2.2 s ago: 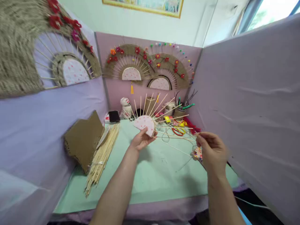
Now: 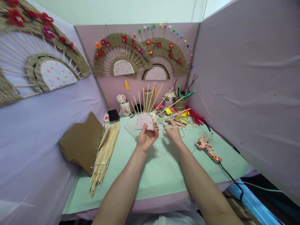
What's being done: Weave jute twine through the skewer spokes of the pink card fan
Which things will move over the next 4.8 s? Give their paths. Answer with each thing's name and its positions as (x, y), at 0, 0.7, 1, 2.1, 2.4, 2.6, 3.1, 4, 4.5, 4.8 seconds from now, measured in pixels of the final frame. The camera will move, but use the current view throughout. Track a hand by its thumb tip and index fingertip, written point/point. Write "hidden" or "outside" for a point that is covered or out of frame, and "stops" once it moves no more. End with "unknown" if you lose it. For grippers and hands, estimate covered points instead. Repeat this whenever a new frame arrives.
pink card fan with skewer spokes: (145, 121) (147, 123) (146, 122) (150, 122) (150, 122) (150, 123) (150, 122) (154, 124) (149, 122) (147, 122)
left hand: (146, 123)/(154, 121) (149, 124)/(154, 123) (148, 124)/(154, 123) (153, 127)/(156, 125) (152, 126)/(156, 124) (152, 127)/(156, 124) (150, 126)/(156, 127) (153, 129)/(160, 130) (151, 126)/(157, 125) (150, 125)/(155, 124)
right hand: (165, 125)/(165, 122) (158, 129)/(159, 129) (158, 129)/(158, 129) (160, 130)/(161, 129) (159, 130)/(159, 128) (159, 130)/(158, 128) (165, 125)/(166, 121) (165, 124)/(165, 127) (169, 122)/(168, 124) (172, 124)/(170, 125)

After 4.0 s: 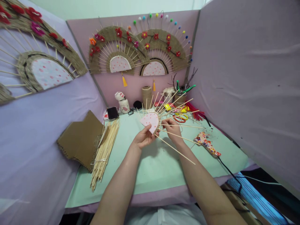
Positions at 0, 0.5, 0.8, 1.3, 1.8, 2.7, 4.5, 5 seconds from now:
pink card fan with skewer spokes: (151, 121) (147, 119) (145, 119) (144, 118) (142, 117) (150, 118) (149, 122) (148, 123)
floral hot glue gun: (207, 144) (207, 144) (207, 144) (205, 141) (223, 137) (179, 141) (181, 148) (177, 147)
loose jute twine strand: (165, 124) (164, 124) (164, 124) (176, 123) stops
left hand: (151, 125)/(158, 126) (149, 123)/(155, 122) (147, 122)/(153, 121) (149, 122)/(153, 120) (146, 121)/(150, 118) (155, 124)/(157, 123) (156, 129)/(158, 127) (154, 130)/(157, 127)
right hand: (162, 120)/(162, 124) (167, 118)/(166, 120) (170, 120)/(168, 121) (202, 144)/(207, 139) (225, 138)/(222, 137) (173, 146)/(173, 152) (173, 154)/(170, 157) (171, 154)/(168, 159)

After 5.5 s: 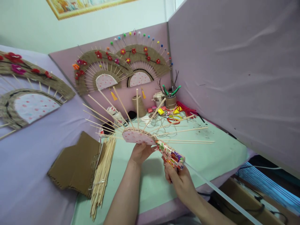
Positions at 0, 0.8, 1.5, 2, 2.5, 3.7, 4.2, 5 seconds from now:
pink card fan with skewer spokes: (139, 136) (139, 136) (139, 136) (143, 132) (139, 130) (137, 135) (138, 136) (140, 136)
floral hot glue gun: (171, 156) (171, 156) (171, 155) hidden hidden (202, 139) stops
loose jute twine strand: (165, 128) (165, 128) (165, 128) (165, 128) (165, 128) (150, 132) stops
left hand: (145, 142)/(150, 138) (146, 142)/(151, 138) (146, 142)/(151, 138) (149, 137)/(151, 134) (142, 131)/(146, 132) (139, 138)/(145, 137) (141, 139)/(146, 139) (142, 140)/(147, 140)
right hand: (166, 165)/(164, 168) (167, 163)/(168, 175) (166, 163)/(167, 173) unknown

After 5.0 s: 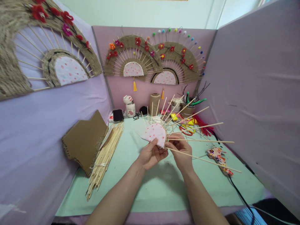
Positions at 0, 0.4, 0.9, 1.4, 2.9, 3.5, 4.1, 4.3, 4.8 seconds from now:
pink card fan with skewer spokes: (156, 134) (157, 134) (157, 134) (156, 134) (157, 135) (156, 133) (157, 135) (154, 133) (149, 139)
left hand: (158, 138)/(162, 140) (158, 138)/(163, 141) (159, 139)/(164, 141) (159, 139)/(162, 141) (159, 139)/(163, 141) (157, 138)/(162, 140) (158, 140)/(162, 141) (155, 138)/(160, 139) (148, 145)/(155, 143)
right hand: (166, 142)/(168, 139) (169, 142)/(170, 138) (169, 142)/(169, 139) (168, 141)/(167, 139) (168, 144)/(170, 140) (167, 145)/(171, 140) (172, 143)/(171, 139) (173, 140)/(175, 134) (172, 142)/(170, 143)

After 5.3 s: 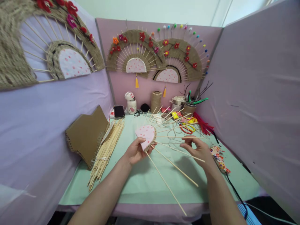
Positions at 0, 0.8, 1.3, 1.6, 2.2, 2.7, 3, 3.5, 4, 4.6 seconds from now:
pink card fan with skewer spokes: (147, 135) (146, 135) (148, 136) (149, 137) (143, 135) (144, 134) (147, 134) (152, 126) (149, 128) (142, 125)
loose jute twine strand: (174, 137) (184, 139) (179, 136) (171, 134) (169, 131) (170, 130) (171, 129) (174, 127) (167, 128) (173, 131)
left hand: (146, 140)/(153, 137) (147, 140)/(153, 137) (148, 142)/(155, 139) (149, 143)/(156, 142) (143, 141)/(151, 138) (146, 142)/(151, 136) (148, 141)/(151, 137) (152, 128)/(156, 129) (148, 130)/(153, 129) (143, 127)/(147, 124)
right hand: (181, 143)/(183, 139) (204, 140)/(205, 141) (188, 133)/(189, 135) (169, 131)/(171, 134) (158, 131)/(157, 131) (157, 134)/(155, 132) (157, 135)/(157, 135) (160, 131)/(159, 132) (162, 129)/(162, 131) (184, 125)/(183, 121)

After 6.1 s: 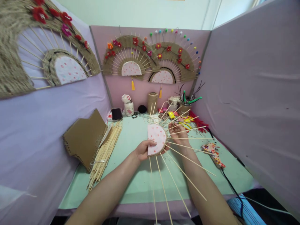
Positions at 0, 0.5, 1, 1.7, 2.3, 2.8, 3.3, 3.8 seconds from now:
pink card fan with skewer spokes: (157, 138) (155, 138) (150, 134) (148, 133) (151, 136) (151, 137) (145, 130) (146, 130)
loose jute twine strand: (173, 130) (173, 129) (171, 130) (175, 129) (174, 128) (167, 124) (164, 125) (167, 125)
left hand: (156, 144)/(165, 140) (153, 144)/(163, 137) (149, 142)/(159, 131) (150, 140)/(156, 129) (151, 144)/(160, 135) (147, 143)/(161, 137) (144, 130)/(148, 124) (145, 130)/(150, 128)
right hand: (174, 124)/(176, 123) (176, 123)/(178, 122) (181, 122)/(183, 122) (200, 120)/(199, 119) (188, 121)/(192, 120) (161, 117)/(163, 115) (157, 125)/(159, 123) (153, 126)/(154, 121)

